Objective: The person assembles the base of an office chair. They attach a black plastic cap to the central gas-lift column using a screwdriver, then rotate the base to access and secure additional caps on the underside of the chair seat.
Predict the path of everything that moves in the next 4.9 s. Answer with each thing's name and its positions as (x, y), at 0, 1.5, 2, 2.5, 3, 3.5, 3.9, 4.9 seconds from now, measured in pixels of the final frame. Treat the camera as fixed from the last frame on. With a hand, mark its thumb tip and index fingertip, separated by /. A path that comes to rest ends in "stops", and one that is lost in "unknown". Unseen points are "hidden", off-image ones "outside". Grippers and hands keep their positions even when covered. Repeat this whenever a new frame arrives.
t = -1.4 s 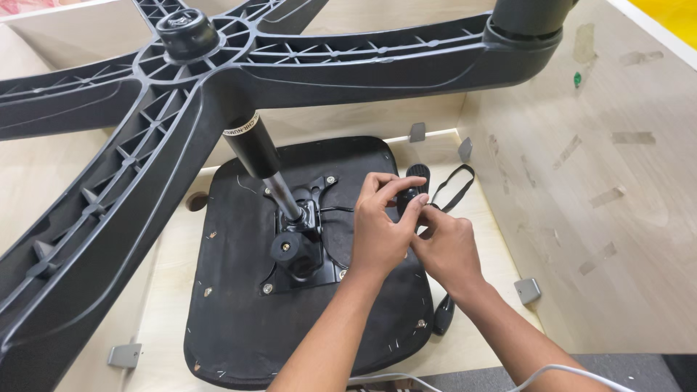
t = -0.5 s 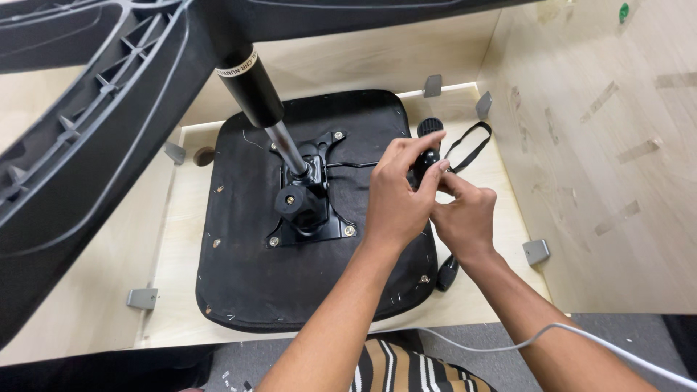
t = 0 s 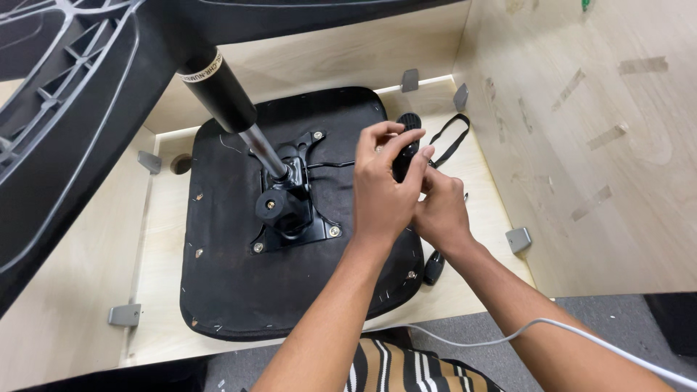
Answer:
black-handled screwdriver: (404, 163) (380, 157) (403, 149) (405, 150) (405, 162) stops
left hand: (426, 153)/(420, 133) (393, 143)/(391, 125) (416, 144)/(403, 123) (417, 143)/(412, 128) (411, 153)/(419, 132) (409, 150)/(414, 137) (418, 150)/(418, 134) (415, 156)/(416, 137)
right hand: (396, 190)/(399, 171) (387, 178)/(391, 163) (400, 173)/(402, 157) (400, 177)/(404, 164) (397, 178)/(399, 160) (400, 178)/(399, 158) (401, 182)/(409, 161) (403, 180)/(409, 159)

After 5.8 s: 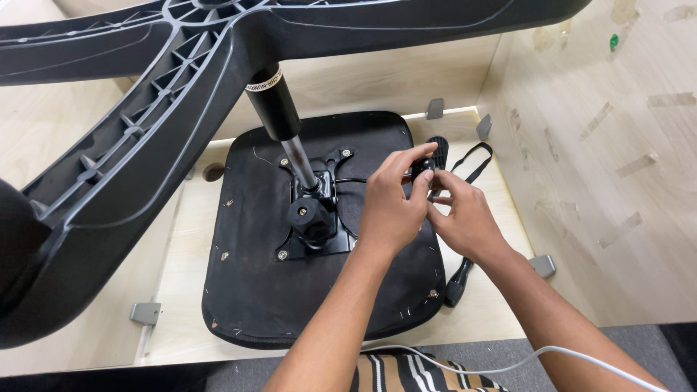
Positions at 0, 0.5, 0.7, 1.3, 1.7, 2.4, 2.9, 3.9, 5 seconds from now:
black-handled screwdriver: (421, 174) (418, 170) (423, 178) (429, 183) (422, 182) (425, 177) (430, 175) (417, 172) (436, 178)
left hand: (428, 172)/(434, 145) (423, 168)/(428, 143) (437, 175)/(435, 155) (443, 178)/(444, 158) (437, 178)/(435, 162) (432, 172)/(439, 152) (436, 170)/(442, 149) (426, 172)/(428, 142) (446, 176)/(452, 146)

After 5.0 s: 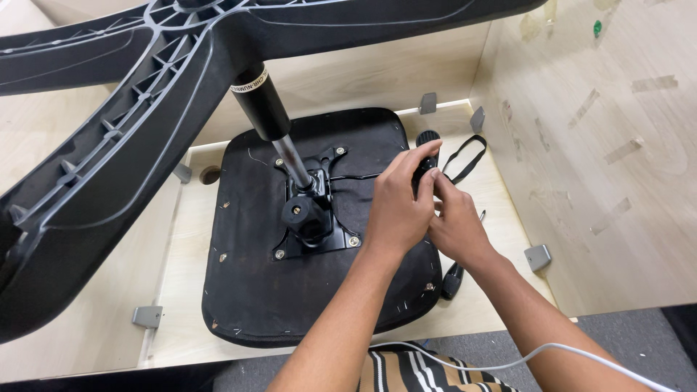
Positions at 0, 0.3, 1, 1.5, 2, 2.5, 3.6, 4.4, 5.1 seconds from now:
black-handled screwdriver: (425, 174) (425, 175) (423, 181) (417, 174) (425, 170) (426, 176) (414, 183) (421, 181) (436, 175)
left hand: (434, 171)/(438, 142) (446, 171)/(440, 154) (441, 175)/(441, 160) (431, 169)/(424, 147) (430, 166)/(435, 147) (423, 170)/(423, 133) (434, 174)/(419, 163) (440, 174)/(422, 166) (438, 194)/(420, 186)
right hand: (416, 201)/(419, 176) (421, 201)/(422, 179) (419, 200)/(427, 190) (416, 201)/(412, 189) (418, 202)/(417, 188) (412, 199)/(412, 191) (412, 200)/(421, 182) (415, 206)/(417, 184) (416, 193)/(432, 185)

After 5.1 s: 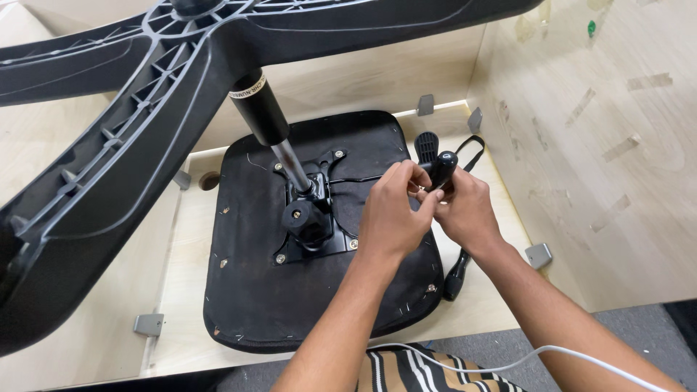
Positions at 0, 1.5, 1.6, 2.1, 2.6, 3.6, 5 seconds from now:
black-handled screwdriver: (439, 174) (425, 176) (419, 174) (414, 173) (415, 165) (420, 167) (368, 213)
left hand: (441, 193)/(423, 185) (431, 174)/(442, 143) (428, 172)/(431, 138) (435, 165)/(414, 152) (426, 152)/(420, 136) (425, 158)/(432, 142) (345, 201)/(335, 203)
right hand: (419, 193)/(435, 184) (416, 200)/(417, 186) (417, 204)/(415, 186) (412, 200)/(419, 180) (416, 187)/(418, 169) (419, 195)/(422, 172) (427, 228)/(431, 216)

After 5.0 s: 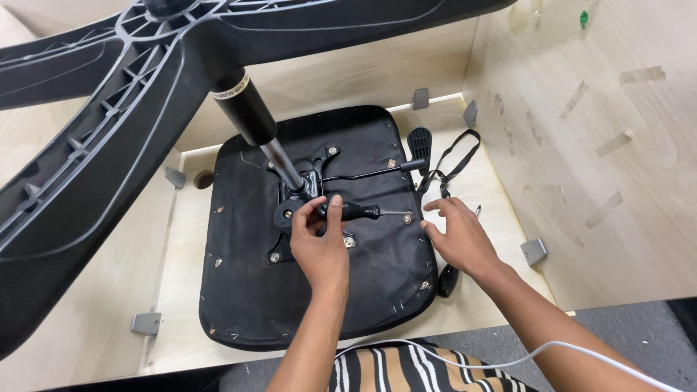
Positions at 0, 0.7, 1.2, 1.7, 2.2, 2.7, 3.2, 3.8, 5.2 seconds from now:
black-handled screwdriver: (362, 211) (371, 258) (368, 249) (371, 244) (369, 240) (369, 238) (369, 237) (373, 240) (344, 258)
left hand: (337, 199)/(328, 201) (362, 266)/(347, 262) (362, 266)/(350, 253) (364, 260)/(353, 249) (361, 256)/(350, 246) (362, 254)/(352, 246) (363, 252)/(353, 245) (367, 254)/(357, 247) (362, 284)/(351, 270)
right hand: (424, 223)/(429, 210) (419, 246)/(421, 229) (436, 249)/(425, 234) (433, 226)/(426, 206) (418, 203)/(416, 191) (420, 203)/(418, 200) (412, 199)/(411, 194) (421, 218)/(425, 222) (366, 300)/(367, 275)

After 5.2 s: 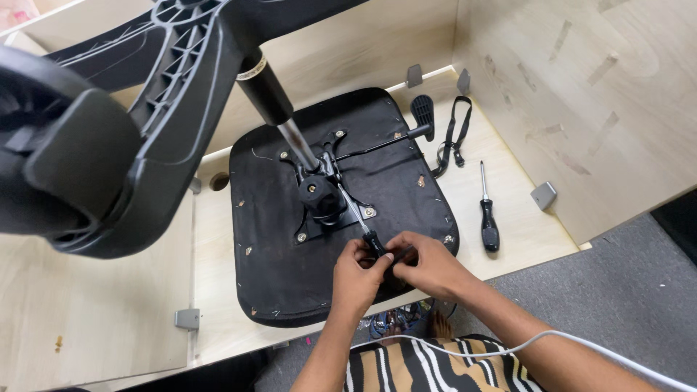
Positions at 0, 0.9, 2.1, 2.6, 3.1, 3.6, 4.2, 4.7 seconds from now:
black-handled screwdriver: (369, 236) (310, 273) (322, 239) (346, 216) (364, 227) (361, 259) (358, 206) (366, 166)
left hand: (390, 256)/(377, 248) (307, 266)/(308, 265) (288, 223)/(294, 236) (339, 222)/(309, 194) (335, 218)/(307, 190) (346, 238)/(351, 237) (355, 204)/(373, 219) (337, 179)/(355, 186)
right hand: (396, 269)/(392, 248) (318, 297)/(324, 279) (333, 262)/(332, 254) (356, 235)/(350, 239) (375, 237)/(375, 252) (368, 242)/(359, 261) (365, 210)/(364, 223) (375, 171)/(387, 164)

